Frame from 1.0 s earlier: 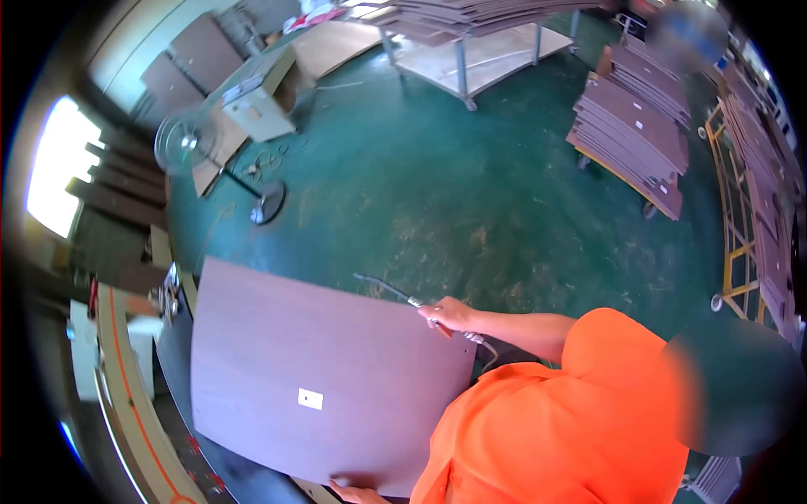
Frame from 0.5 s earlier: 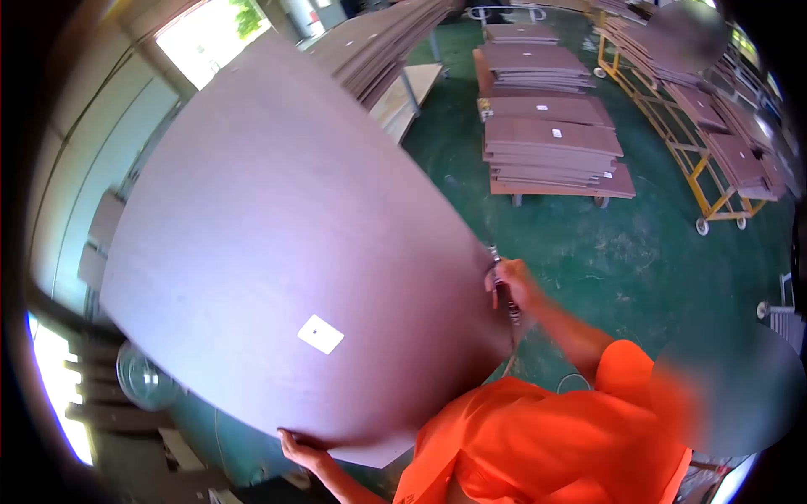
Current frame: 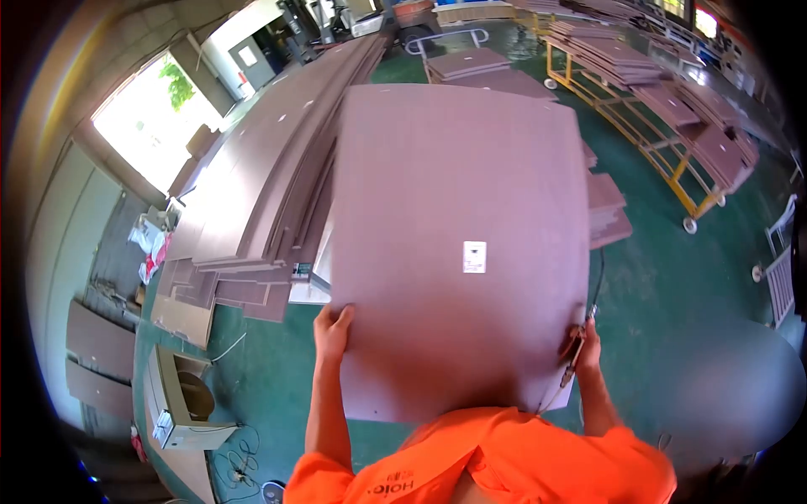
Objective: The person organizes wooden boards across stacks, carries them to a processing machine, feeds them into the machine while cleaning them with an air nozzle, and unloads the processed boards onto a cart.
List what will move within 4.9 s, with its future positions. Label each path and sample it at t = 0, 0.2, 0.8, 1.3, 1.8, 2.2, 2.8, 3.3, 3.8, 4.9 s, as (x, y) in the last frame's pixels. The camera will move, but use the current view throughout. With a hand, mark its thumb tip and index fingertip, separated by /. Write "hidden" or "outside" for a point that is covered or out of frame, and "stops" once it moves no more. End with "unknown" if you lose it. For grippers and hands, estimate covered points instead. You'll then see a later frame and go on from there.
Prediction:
large brown board with white label: (460, 249) (468, 209) (451, 148) (457, 129) (475, 100) (488, 89) (488, 89) (488, 89) hidden hidden
air nozzle gun with hose: (581, 334) (562, 274) (485, 158) (480, 120) (480, 96) (467, 106) (436, 170) (425, 267) (446, 428) hidden
left hand: (348, 311)/(349, 308) (360, 230)/(357, 237) (378, 127)/(376, 134) (404, 99)/(403, 105) (415, 74)/(415, 77) (420, 91)/(419, 89) (426, 128)/(427, 129) (476, 210)/(486, 212) (544, 332)/(554, 332) (699, 485)/(700, 477)
right hand: (594, 318)/(576, 334) (573, 261)/(558, 274) (491, 148)/(480, 160) (486, 115)/(475, 123) (487, 93)/(478, 97) (475, 103)/(463, 108) (447, 170)/(436, 168) (430, 275)/(426, 263) (447, 443)/(453, 425) unknown

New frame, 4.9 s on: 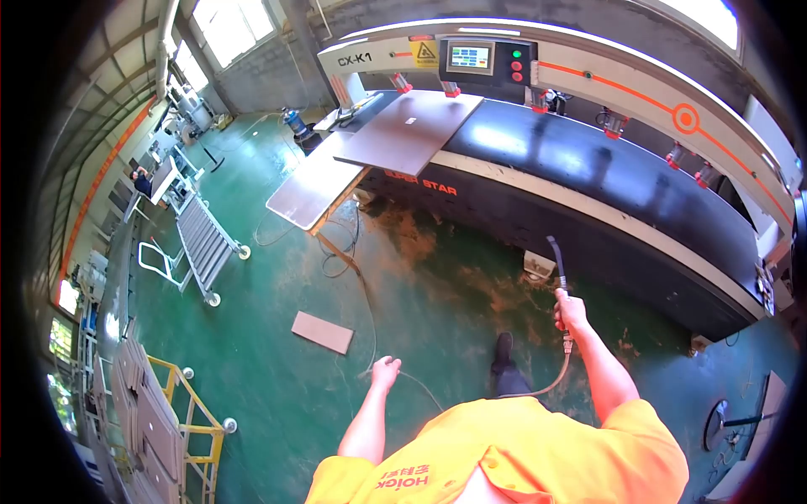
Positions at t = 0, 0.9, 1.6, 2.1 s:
air nozzle gun with hose: (564, 300) (437, 127) (385, 75) (377, 77)
left hand: (401, 363)/(394, 360) (367, 167)/(371, 151) (369, 162)/(376, 151) (369, 158)/(376, 151)
right hand: (560, 290)/(558, 309) (434, 120)/(435, 133) (383, 70)/(383, 80) (378, 67)/(375, 76)

